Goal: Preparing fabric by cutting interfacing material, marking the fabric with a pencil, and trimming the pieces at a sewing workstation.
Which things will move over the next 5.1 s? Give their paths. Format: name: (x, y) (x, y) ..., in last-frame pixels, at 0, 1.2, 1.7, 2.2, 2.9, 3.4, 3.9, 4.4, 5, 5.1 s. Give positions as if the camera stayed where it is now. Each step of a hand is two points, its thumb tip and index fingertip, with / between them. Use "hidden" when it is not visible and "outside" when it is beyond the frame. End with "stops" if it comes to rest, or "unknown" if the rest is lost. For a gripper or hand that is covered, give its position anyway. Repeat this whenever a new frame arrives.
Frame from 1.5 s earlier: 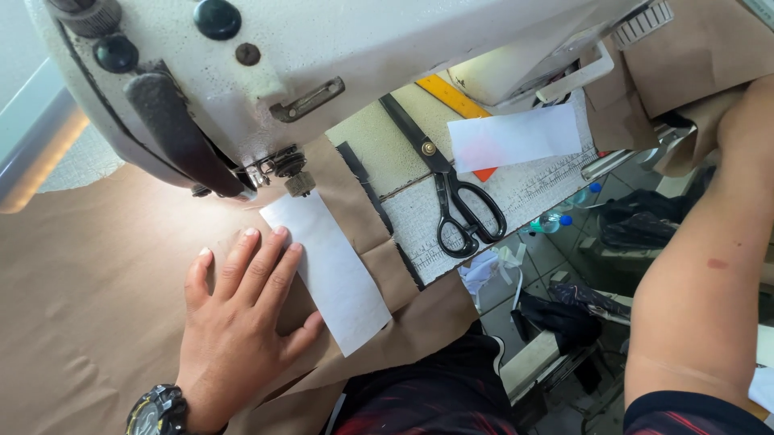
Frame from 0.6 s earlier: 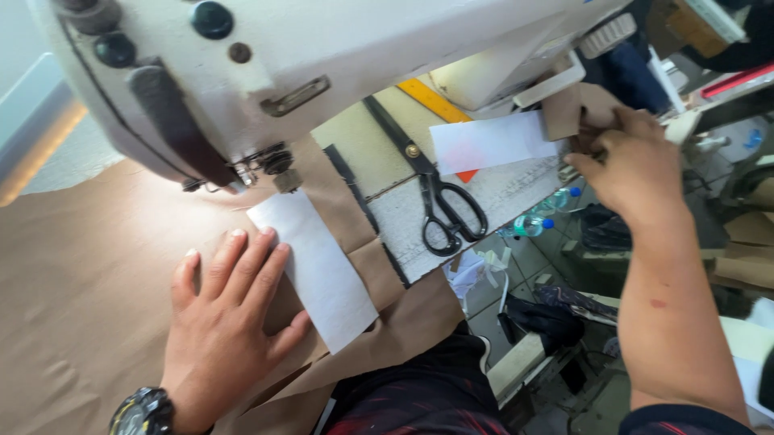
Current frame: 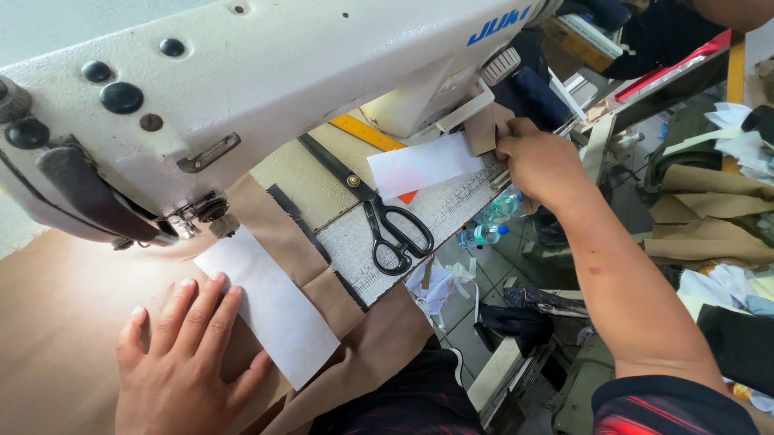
yellow pencil with red eraser: hidden hidden (541, 126) (431, 195) (271, 249) (276, 276) (286, 263) (274, 245) (298, 262) (283, 277)
left hand: (266, 352)/(236, 288) (266, 353)/(235, 292) (267, 350)/(237, 291) (263, 355)/(228, 295) (253, 336)/(219, 298) (261, 335)/(221, 303) (260, 334)/(219, 292) (270, 344)/(234, 290) (269, 336)/(233, 295) (264, 333)/(231, 294)
right hand: (520, 163)/(503, 163) (512, 168)/(502, 168) (554, 105)/(558, 93) (384, 218)/(376, 200) (284, 257)/(271, 256) (264, 276)/(258, 282) (288, 262)/(266, 251) (273, 254)/(257, 240) (268, 259)/(268, 246) (265, 272)/(252, 257)

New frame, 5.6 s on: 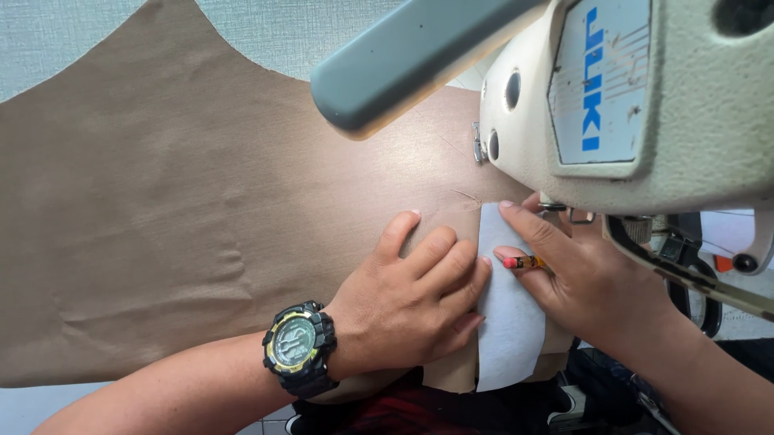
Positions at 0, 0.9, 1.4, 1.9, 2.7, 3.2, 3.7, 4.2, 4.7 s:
yellow pencil with red eraser: (539, 262) (552, 227) (555, 234) (573, 251) (548, 236) (525, 284) (663, 348) (592, 316) (572, 313)
white interfacing strip: (509, 295) (511, 301) (511, 304) (515, 319) (505, 306) (505, 307) (504, 293) stops
left hand: (485, 315)/(487, 263) (490, 323)/(489, 272) (491, 323)/(490, 271) (495, 342)/(490, 292) (489, 326)/(475, 279) (491, 330)/(484, 263) (489, 324)/(488, 256) (486, 316)/(486, 256) (486, 313)/(486, 254)
right hand: (510, 253)/(509, 205) (518, 223)/(517, 236) (529, 237)/(532, 234) (547, 251)/(540, 268) (516, 230)/(507, 232) (526, 260)/(507, 255) (772, 299)/(672, 289) (537, 263)/(530, 259) (519, 263)/(517, 260)

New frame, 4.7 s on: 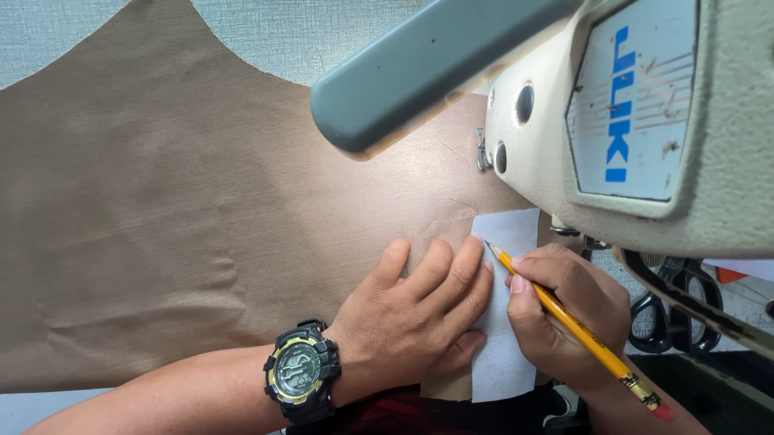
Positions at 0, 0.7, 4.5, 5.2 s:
white interfacing strip: (503, 306) (505, 310) (487, 227) (488, 227)
large brown fabric panel: (249, 224) (246, 229) (224, 209) (224, 215)
left hand: (486, 325)/(487, 265) (478, 337)/(488, 270) (461, 263)/(464, 188) (462, 260)/(463, 189)
right hand: (521, 274)/(519, 271) (536, 270)/(529, 245) unknown

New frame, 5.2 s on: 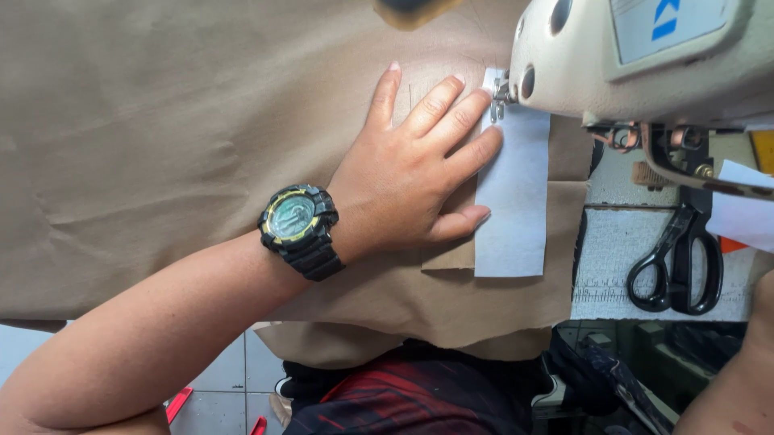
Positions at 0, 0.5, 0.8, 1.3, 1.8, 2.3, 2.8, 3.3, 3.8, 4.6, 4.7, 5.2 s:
yellow pencil with red eraser: hidden hidden (510, 317) (593, 305) (485, 340) (514, 371) (468, 324) (460, 353) (652, 356) (612, 326) (607, 327) (584, 336)
white interfacing strip: (513, 175) (510, 192) (513, 187) (519, 156) (520, 186) (520, 187) (520, 181) (519, 186) (519, 193) stops
large brown fabric panel: (260, 135) (218, 160) (210, 177) (271, 238) stops
left hand: (481, 213)/(489, 140) (479, 229)/(488, 146) (482, 227)/(484, 166) (500, 214)/(472, 218) (483, 240)/(468, 252) (476, 254)/(465, 268) (490, 249)/(465, 267) (473, 252)/(460, 265) (476, 252)/(465, 272) (477, 263)/(466, 274) (476, 270)/(467, 277) (475, 276)/(474, 273)

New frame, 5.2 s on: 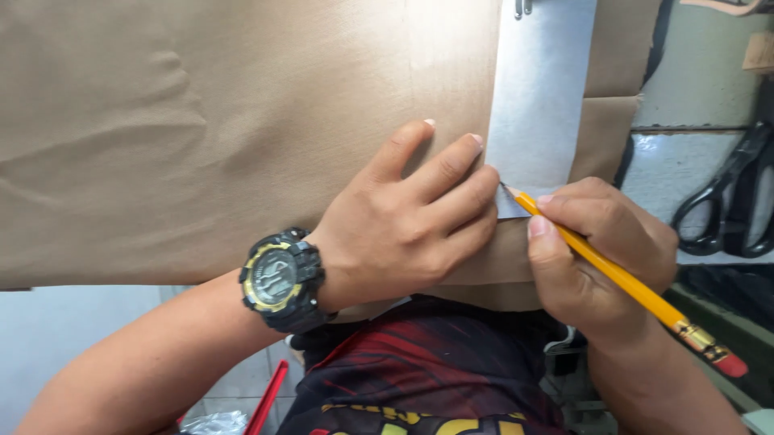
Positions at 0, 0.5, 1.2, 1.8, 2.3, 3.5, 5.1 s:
yellow pencil with red eraser: (617, 275) (614, 279) (628, 284) (558, 247) (571, 147) (580, 84) outside
white interfacing strip: (538, 106) (538, 106) (538, 106) (545, 92) (547, 28) outside outside
large brown fabric panel: (242, 115) (242, 115) (242, 115) (233, 104) (222, 59) (200, 18) outside
left hand: (485, 206)/(484, 203) (480, 205)/(480, 207) (478, 214)/(483, 208) (485, 226)/(488, 206) (480, 137)/(491, 116) (481, 75)/(487, 47) (469, 87)/(466, 58)
right hand: (541, 211)/(544, 212) (542, 215)/(543, 217) (558, 213)/(556, 203) (527, 189)/(522, 172) (542, 107)/(536, 77) (553, 55)/outside outside

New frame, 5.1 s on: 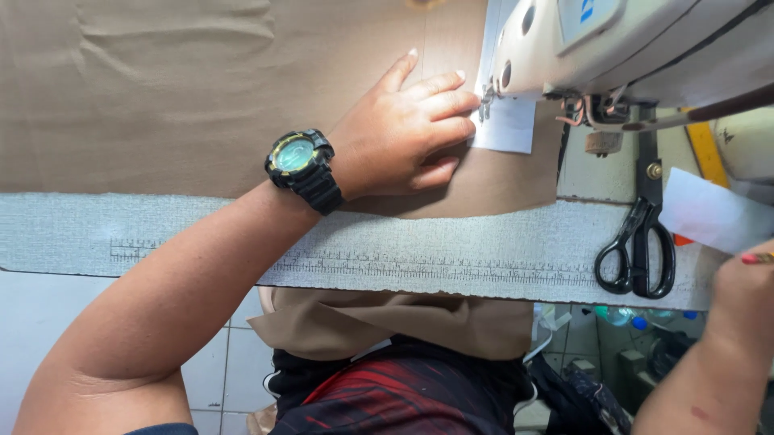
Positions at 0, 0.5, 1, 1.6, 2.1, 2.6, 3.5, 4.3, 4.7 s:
yellow pencil with red eraser: (762, 257) hidden hidden (747, 199) stops
black tailor's scissors: (649, 193) (649, 193) (649, 193) (656, 207) (554, 339) (521, 328) (524, 241) (528, 243) (522, 237)
white interfacing strip: (505, 97) (502, 82) (451, 157) (429, 198) stops
large brown fabric panel: (278, 79) (283, 58) (256, 120) (254, 158) (251, 165) stops
left hand: (455, 156)/(453, 139) (448, 172)/(471, 141) (406, 262)/(434, 230) (400, 305)/(398, 287) (391, 307)/(391, 292) (390, 305)/(387, 296) (389, 312)/(384, 301) (396, 184)/(380, 191) (445, 106)/(415, 108)

